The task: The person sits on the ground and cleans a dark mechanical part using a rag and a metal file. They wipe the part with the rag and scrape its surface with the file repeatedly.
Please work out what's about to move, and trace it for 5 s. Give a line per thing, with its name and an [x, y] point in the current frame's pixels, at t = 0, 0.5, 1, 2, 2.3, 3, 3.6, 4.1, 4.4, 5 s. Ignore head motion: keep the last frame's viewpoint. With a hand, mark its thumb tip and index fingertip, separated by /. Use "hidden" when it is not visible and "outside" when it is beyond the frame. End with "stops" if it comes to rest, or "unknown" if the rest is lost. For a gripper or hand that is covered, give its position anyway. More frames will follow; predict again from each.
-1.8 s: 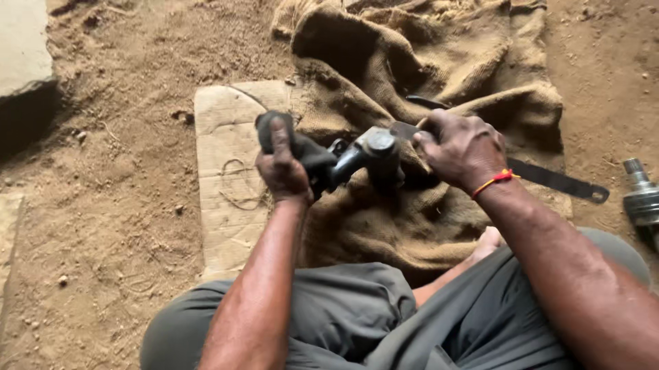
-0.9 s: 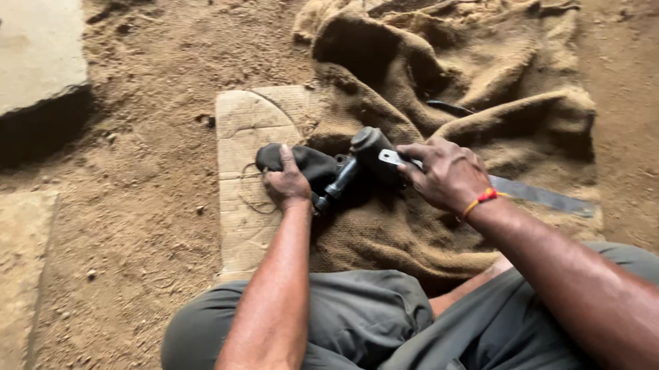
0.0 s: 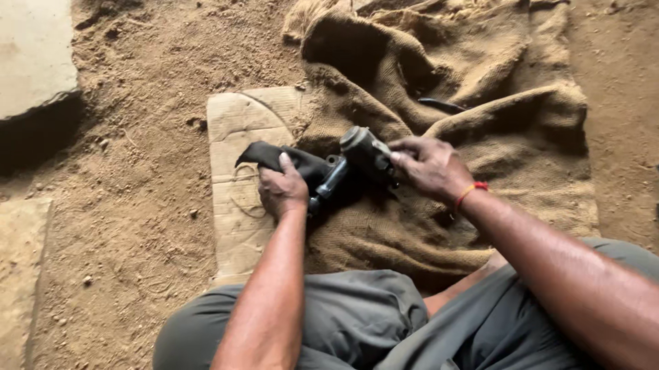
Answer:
long flat metal file blade: [387, 152] [470, 163] [475, 157] [471, 157] [469, 159] [474, 177] [469, 169] [481, 139] [475, 135] [456, 131]
right hand: [390, 158]/[388, 148] [384, 142]/[386, 134] [373, 149]/[377, 142] [373, 146]/[377, 140] [378, 145]/[380, 139] [383, 148]/[385, 144] [375, 145]/[379, 138] [378, 135]/[385, 132] [377, 133]/[380, 133] [369, 131]/[372, 121]

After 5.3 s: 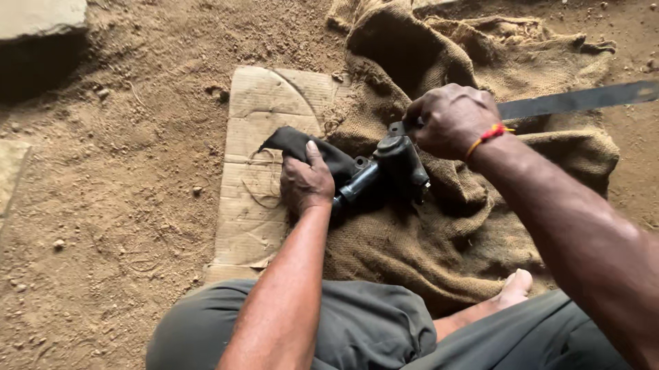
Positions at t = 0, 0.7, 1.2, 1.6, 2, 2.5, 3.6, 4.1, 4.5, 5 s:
dark metal mechanical part: [384, 168] [383, 169] [381, 170] [384, 168] [384, 169] [390, 169] [410, 176] [423, 180] [424, 177] [425, 173]
dark rag: [311, 150] [310, 149] [309, 146] [310, 147] [310, 147] [316, 146] [354, 124] [366, 131] [370, 127] [371, 127]
long flat metal file blade: [530, 107] [524, 121] [507, 93] [537, 109] [487, 56] [488, 49] [608, 157] [601, 186] stops
left hand: [313, 142]/[303, 162] [305, 142]/[296, 156] [310, 139]/[306, 153] [313, 140]/[304, 159] [315, 138]/[307, 155] [317, 140]/[308, 154] [383, 131]/[372, 120] [391, 140]/[375, 121] [392, 141]/[374, 134] [394, 139]/[380, 120]
right hand: [411, 129]/[409, 121] [404, 138]/[402, 127] [394, 140]/[394, 135] [429, 134]/[424, 135] [407, 122]/[429, 132] [419, 117]/[440, 125] [487, 164]/[483, 145] [475, 179]/[465, 170] [473, 181]/[466, 173] [466, 177]/[462, 167]

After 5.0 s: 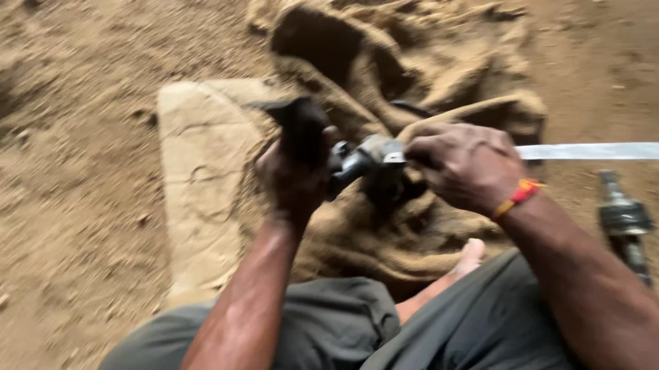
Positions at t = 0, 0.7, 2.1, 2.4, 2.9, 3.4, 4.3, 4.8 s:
dark metal mechanical part: [367, 164] [367, 171] [373, 166] [373, 170] [382, 164] [392, 167] [371, 169] [374, 173]
dark rag: [302, 125] [304, 132] [311, 129] [314, 134] [323, 132] [334, 129] [295, 146] [303, 137]
long flat metal file blade: [528, 152] [529, 156] [542, 159] [545, 161] [546, 148] [520, 167] [551, 174] [520, 172]
left hand: [329, 134]/[310, 116] [338, 139]/[318, 129] [339, 139]/[322, 121] [336, 141]/[322, 131] [354, 138]/[343, 124] [371, 139]/[352, 122] [288, 127]/[303, 140] [321, 131]/[326, 150]
right hand: [409, 162]/[404, 152] [420, 167]/[419, 151] [416, 160]/[412, 145] [421, 158]/[415, 146] [423, 149]/[431, 136] [415, 137]/[409, 125] [427, 167]/[425, 154] [407, 167]/[415, 156]

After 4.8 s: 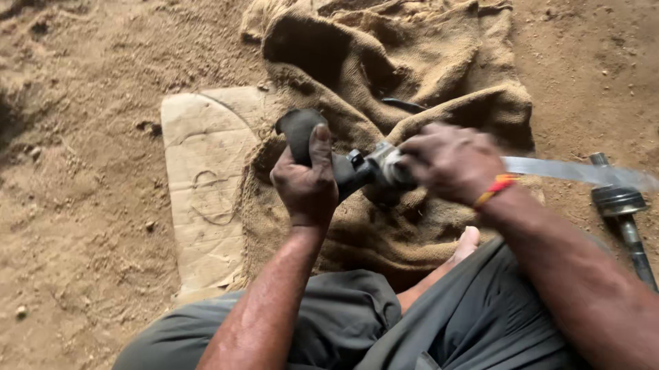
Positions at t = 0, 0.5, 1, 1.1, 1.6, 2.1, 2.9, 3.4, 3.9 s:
dark rag: [306, 137] [307, 136] [302, 136] [302, 138] [298, 144] [298, 132] [293, 132] [298, 131] [291, 135]
long flat metal file blade: [522, 165] [537, 166] [530, 169] [528, 170] [521, 171] [531, 170] [529, 175] [534, 169] [521, 171]
left hand: [322, 130]/[329, 149] [316, 123]/[327, 144] [311, 125]/[320, 148] [311, 126]/[319, 151] [312, 121]/[320, 139] [306, 125]/[311, 151] [307, 129]/[297, 139] [309, 115]/[318, 152] [306, 128]/[308, 159]
right hand: [409, 163]/[417, 153] [415, 158]/[418, 147] [414, 158]/[416, 149] [417, 158]/[418, 152] [411, 158]/[415, 148] [407, 166]/[410, 156] [399, 163]/[402, 155] [411, 155]/[417, 152] [404, 161]/[409, 151]

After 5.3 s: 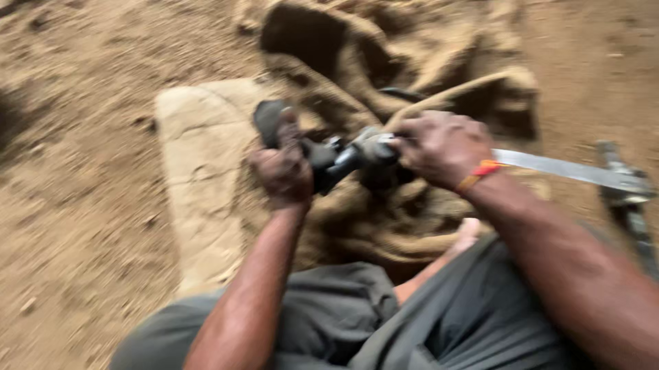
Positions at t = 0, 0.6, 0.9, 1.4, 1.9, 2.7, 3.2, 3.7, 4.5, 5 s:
dark rag: [280, 126] [271, 132] [279, 130] [276, 132] [275, 133] [269, 131] [272, 134] [271, 137] [276, 122] [286, 124]
long flat metal file blade: [515, 159] [528, 162] [532, 162] [530, 164] [532, 166] [522, 163] [511, 159] [503, 158] [506, 154] [520, 163]
left hand: [288, 118]/[298, 150] [281, 116]/[291, 139] [282, 116]/[290, 139] [279, 122]/[273, 148] [286, 129]/[265, 117] [277, 126]/[282, 131] [291, 132]/[286, 140] [293, 133]/[286, 118] [291, 122]/[290, 138] [292, 125]/[278, 143]

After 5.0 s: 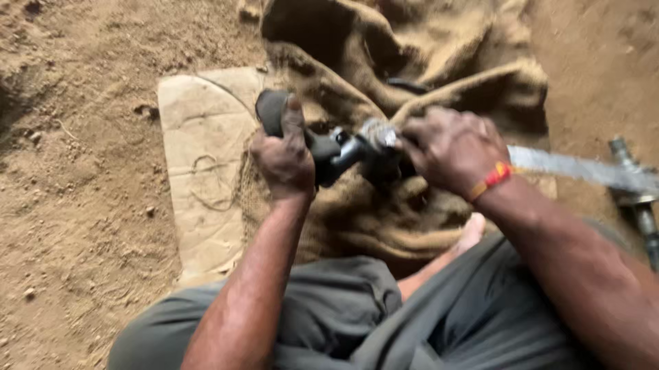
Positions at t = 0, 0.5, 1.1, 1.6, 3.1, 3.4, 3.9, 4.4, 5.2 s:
dark metal mechanical part: [364, 149] [352, 149] [362, 148] [357, 151] [288, 153] [284, 154] stops
dark rag: [284, 118] [269, 119] [284, 111] [289, 115] [205, 95] [199, 94] [197, 99] [199, 90] [196, 85]
long flat metal file blade: [525, 158] [516, 158] [523, 158] [506, 157] [470, 156] [407, 127] [418, 136] [399, 124] [414, 117]
left hand: [291, 120]/[276, 138] [277, 121]/[263, 114] [291, 119]/[277, 103] [300, 106]/[310, 134] [204, 69]/[228, 105] [199, 67]/[225, 106] [205, 67]/[231, 113] [211, 69]/[238, 109] [207, 65]/[233, 100]
right hand: [391, 150]/[396, 139] [382, 147]/[387, 135] [395, 145]/[400, 132] [400, 128]/[400, 116] [363, 138]/[361, 131] [333, 126]/[326, 121] [340, 134]/[328, 124] [329, 128]/[319, 125] [316, 121]/[319, 123]

